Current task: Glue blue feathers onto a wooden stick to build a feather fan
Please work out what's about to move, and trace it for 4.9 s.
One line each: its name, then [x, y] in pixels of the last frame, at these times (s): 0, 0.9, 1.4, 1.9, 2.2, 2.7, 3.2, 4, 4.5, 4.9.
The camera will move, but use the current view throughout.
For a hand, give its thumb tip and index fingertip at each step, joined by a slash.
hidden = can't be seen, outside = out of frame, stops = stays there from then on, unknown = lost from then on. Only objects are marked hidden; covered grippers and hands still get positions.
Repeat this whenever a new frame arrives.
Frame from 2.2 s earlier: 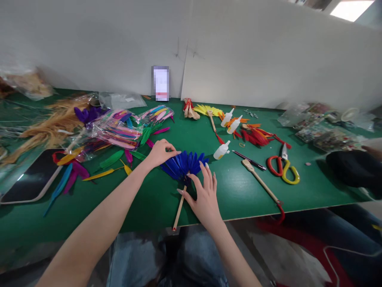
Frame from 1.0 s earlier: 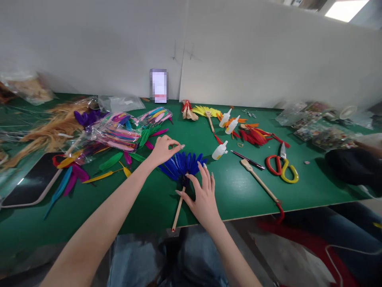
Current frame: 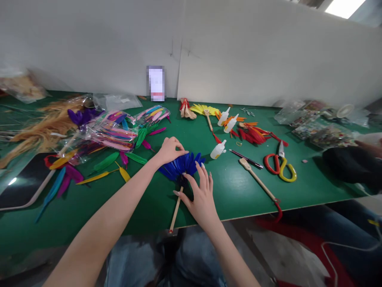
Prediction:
left hand: [188, 152]/[184, 155] [177, 151]/[172, 154] [177, 154]/[172, 155] [176, 155]/[171, 155] [174, 156]/[169, 156] [173, 157]/[169, 158] [174, 153]/[171, 153] [163, 133]/[165, 140] [141, 140]/[151, 146] [127, 156]/[141, 160]

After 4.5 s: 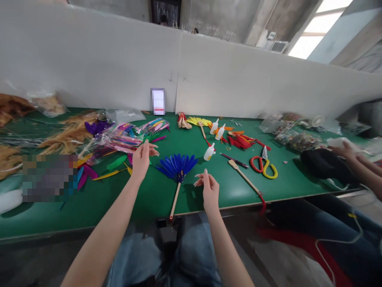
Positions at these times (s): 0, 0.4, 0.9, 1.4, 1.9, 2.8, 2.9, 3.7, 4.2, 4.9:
clear bag of mostly pink assorted feathers: [122, 140] [122, 140] [122, 140] [122, 140] [122, 140] [122, 140] [122, 140] [125, 143] [163, 126] [163, 115]
left hand: [148, 142]/[156, 148] [137, 154]/[147, 158] [134, 154]/[144, 157] [150, 161]/[152, 158] [141, 162]/[144, 160] [120, 161]/[111, 151] [120, 162]/[111, 152] [110, 137]/[108, 138] [134, 102]/[133, 104] [147, 117]/[150, 96]
right hand: [206, 171]/[198, 177] [205, 173]/[197, 179] [199, 175]/[195, 179] [196, 175]/[193, 178] [197, 173]/[193, 176] [194, 177]/[192, 180] [192, 178]/[192, 181] [193, 176]/[190, 179] [171, 140]/[175, 122] [183, 114]/[182, 105]

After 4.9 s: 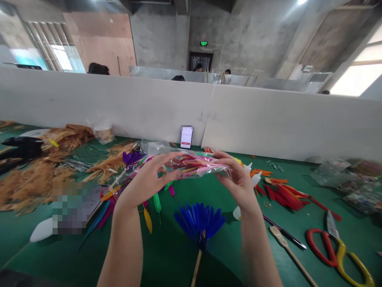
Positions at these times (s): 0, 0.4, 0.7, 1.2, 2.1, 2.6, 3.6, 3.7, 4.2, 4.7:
clear bag of mostly pink assorted feathers: [194, 164] [201, 165] [206, 164] [207, 170] [200, 178] [213, 167] [187, 204] [189, 200] [204, 179] [203, 177]
left hand: [179, 173]/[186, 152] [177, 174]/[188, 150] [181, 167]/[193, 154] [187, 178]/[197, 152] [179, 167]/[189, 166] [191, 173]/[199, 152] [190, 164]/[190, 157] [189, 164]/[190, 156] [193, 176]/[187, 140] [191, 173]/[183, 138]
right hand: [218, 175]/[217, 163] [227, 163]/[224, 149] [219, 169]/[217, 166] [220, 169]/[218, 181] [216, 172]/[221, 154] [223, 161]/[221, 162] [191, 229]/[178, 208] [188, 210]/[182, 204] [206, 177]/[206, 189] [208, 177]/[204, 174]

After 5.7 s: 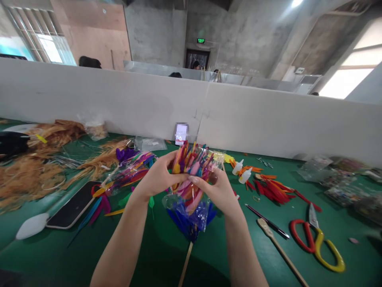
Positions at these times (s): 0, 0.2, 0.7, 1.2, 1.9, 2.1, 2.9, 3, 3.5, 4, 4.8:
clear bag of mostly pink assorted feathers: [192, 177] [193, 177] [194, 175] [199, 180] [201, 184] [203, 184] [175, 173] [168, 180] [164, 182] [163, 187] [184, 175]
left hand: [189, 177]/[191, 158] [191, 177]/[192, 159] [191, 176]/[191, 158] [193, 180]/[189, 167] [192, 177]/[184, 169] [188, 165]/[186, 166] [124, 185]/[121, 180] [116, 186]/[105, 179] [121, 178]/[118, 172] [124, 178]/[125, 171] [160, 178]/[154, 170]
right hand: [190, 178]/[191, 169] [192, 171]/[190, 170] [199, 169]/[192, 167] [194, 171]/[192, 171] [194, 176]/[191, 172] [196, 172]/[193, 163] [178, 171]/[182, 166] [173, 176]/[185, 169] [175, 182]/[181, 172] [174, 180]/[182, 179] [189, 178]/[189, 180]

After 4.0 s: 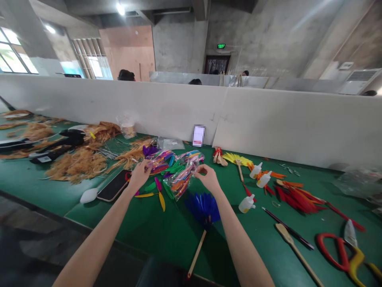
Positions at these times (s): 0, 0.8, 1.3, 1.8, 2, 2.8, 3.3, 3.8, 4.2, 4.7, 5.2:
clear bag of mostly pink assorted feathers: [181, 179] [200, 170] [200, 171] [200, 174] [211, 173] stops
left hand: [150, 168]/[151, 162] [178, 173]/[174, 165] [174, 165]/[171, 161] [171, 164]/[169, 160] [173, 178]/[171, 169] [190, 173]/[188, 168] [177, 170]/[178, 168] [194, 171]/[191, 170] unknown
right hand: [192, 172]/[198, 173] [205, 172]/[205, 173] [207, 170]/[208, 176] [210, 170]/[211, 176] [219, 163]/[218, 166] [209, 185]/[210, 181] [210, 185]/[213, 185] [214, 182]/[214, 179] [215, 183]/[216, 185] [210, 185]/[209, 179] [207, 188]/[204, 181]

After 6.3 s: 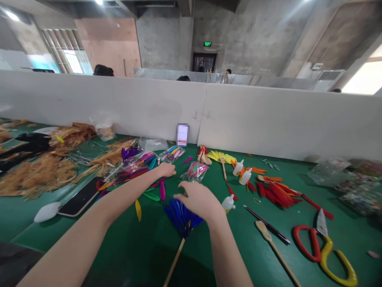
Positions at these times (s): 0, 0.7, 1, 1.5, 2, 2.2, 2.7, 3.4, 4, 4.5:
clear bag of mostly pink assorted feathers: [195, 171] [185, 171] [181, 175] [185, 172] [180, 175] [180, 177] [176, 180] [179, 176] [180, 179] [182, 183]
clear bag of blue, yellow and pink feathers: [171, 155] [172, 155] [171, 154] [170, 154] [170, 154] [170, 154] [170, 154] [170, 153] [168, 167] [157, 207]
loose magenta feather: [187, 160] [187, 160] [187, 160] [183, 157] [178, 153] [176, 152] [140, 175] hidden hidden hidden
left hand: [174, 173]/[173, 169] [168, 160]/[167, 156] unknown
right hand: [176, 194]/[178, 187] [180, 180]/[182, 173] [176, 178]/[177, 176] [174, 192]/[179, 178] [173, 192]/[177, 181] [176, 188]/[178, 181] [177, 179]/[173, 179] [188, 167]/[185, 171] [182, 166]/[180, 159] [163, 220]/[164, 202]

